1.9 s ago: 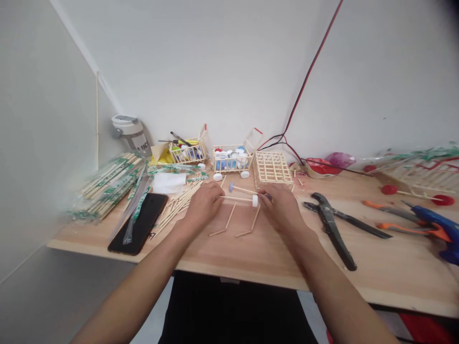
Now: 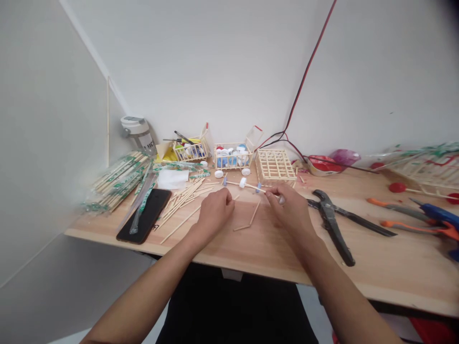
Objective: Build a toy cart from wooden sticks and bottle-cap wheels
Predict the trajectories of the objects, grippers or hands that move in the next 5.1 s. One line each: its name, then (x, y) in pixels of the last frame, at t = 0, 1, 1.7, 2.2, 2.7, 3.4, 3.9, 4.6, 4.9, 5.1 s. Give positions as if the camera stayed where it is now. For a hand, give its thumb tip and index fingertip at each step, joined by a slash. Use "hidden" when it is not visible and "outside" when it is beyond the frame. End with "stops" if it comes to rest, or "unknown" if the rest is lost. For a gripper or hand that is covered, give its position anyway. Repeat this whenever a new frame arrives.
stick axle with white bottle-cap wheels: (261, 190) (257, 192) (257, 192) (262, 189) (258, 192) (257, 192) (258, 193) (258, 197) (258, 201) (257, 204)
bent wooden stick: (234, 200) (239, 214) (239, 213) (238, 212) (240, 212) (239, 211) (238, 212) stops
left hand: (228, 202)/(231, 205) (251, 200)/(246, 196) (249, 200)/(249, 192) (250, 202)/(248, 197) (253, 198)/(252, 197) (251, 200)/(250, 194) (251, 199)/(250, 194) (249, 203)/(248, 196) stops

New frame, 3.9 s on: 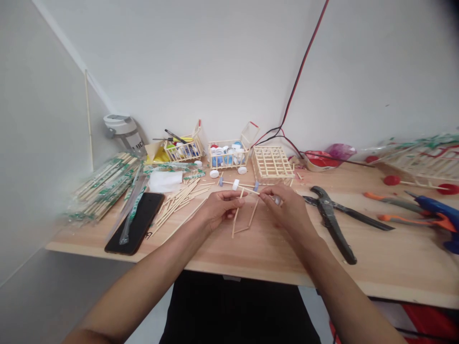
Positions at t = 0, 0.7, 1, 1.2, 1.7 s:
stick axle with white bottle-cap wheels: (255, 193) (256, 197) (256, 201) (256, 205) (256, 206)
right hand: (262, 194)/(260, 196) (261, 199)/(259, 198) (270, 190)/(265, 191) (274, 188)/(267, 191) (282, 188)/(276, 189)

